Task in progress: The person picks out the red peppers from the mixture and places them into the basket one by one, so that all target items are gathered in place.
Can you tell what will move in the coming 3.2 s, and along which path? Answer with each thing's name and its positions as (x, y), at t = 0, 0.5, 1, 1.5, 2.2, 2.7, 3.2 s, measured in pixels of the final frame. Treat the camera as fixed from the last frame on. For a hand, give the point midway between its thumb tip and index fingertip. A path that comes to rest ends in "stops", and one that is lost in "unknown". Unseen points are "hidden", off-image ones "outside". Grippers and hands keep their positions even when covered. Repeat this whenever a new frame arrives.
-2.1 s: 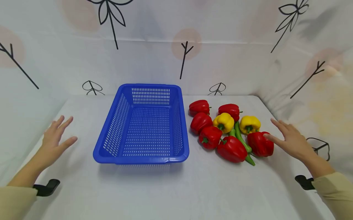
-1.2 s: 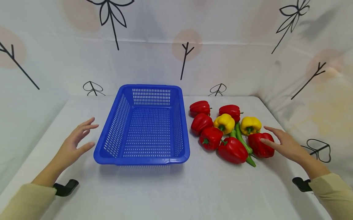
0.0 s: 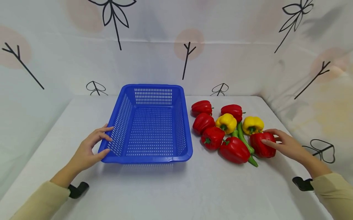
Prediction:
red bell pepper: (263, 145) (264, 144) (267, 137) (260, 131) (252, 126) (245, 122) (238, 118)
right hand: (270, 138) (271, 137) (275, 130) (269, 124) (261, 120) (253, 115) (246, 111)

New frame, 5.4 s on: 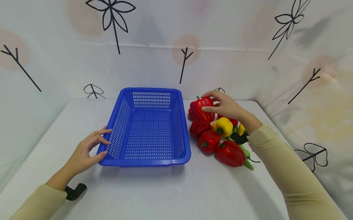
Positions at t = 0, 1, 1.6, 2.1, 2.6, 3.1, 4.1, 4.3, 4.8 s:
red bell pepper: (202, 110) (183, 106) (173, 105) (162, 103) (152, 106) (145, 107) (138, 119) (137, 120) (135, 118)
right hand: (208, 103) (187, 99) (176, 97) (165, 96) (154, 99) (147, 100) (140, 114) stops

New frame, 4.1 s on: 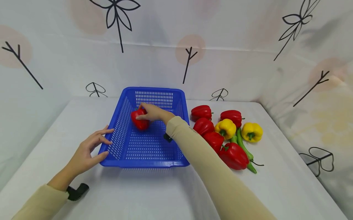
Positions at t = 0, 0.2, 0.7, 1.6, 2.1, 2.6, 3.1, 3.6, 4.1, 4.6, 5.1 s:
right hand: (142, 114) (143, 115) (143, 114) (142, 111) (143, 117) (149, 122) (158, 125) (173, 129) (186, 138) (196, 141) (206, 144)

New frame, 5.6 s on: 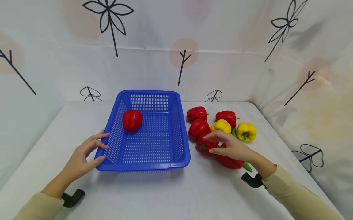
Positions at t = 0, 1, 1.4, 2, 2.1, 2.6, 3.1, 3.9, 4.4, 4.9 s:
red bell pepper: (229, 158) (229, 158) (229, 158) (228, 156) (228, 156) (229, 158) (231, 154) (230, 150) (225, 143) (221, 140)
right hand: (213, 145) (228, 149) (230, 151) (232, 152) (232, 152) (232, 151) (235, 147) (232, 143) (229, 137) (224, 133)

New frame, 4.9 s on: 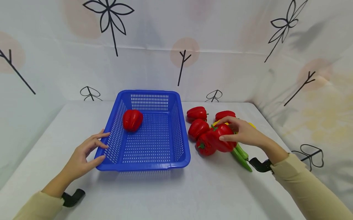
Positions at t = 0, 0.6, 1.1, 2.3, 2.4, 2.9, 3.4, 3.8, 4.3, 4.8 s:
red bell pepper: (222, 138) (214, 132) (206, 128) (187, 118) (185, 117) (177, 114) (170, 110) (164, 108) (156, 106) (151, 106)
right hand: (225, 133) (217, 126) (209, 121) (189, 111) (188, 110) (180, 106) (171, 102) (165, 99) (158, 98) (154, 98)

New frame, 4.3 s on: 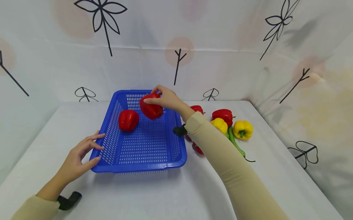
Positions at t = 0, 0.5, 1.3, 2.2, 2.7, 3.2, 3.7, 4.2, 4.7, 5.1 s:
red bell pepper: (152, 106) (147, 106) (146, 115) stops
right hand: (154, 97) (150, 98) (150, 108) (153, 110) (154, 107) (155, 109) (158, 113) (167, 119) (175, 121) (182, 123)

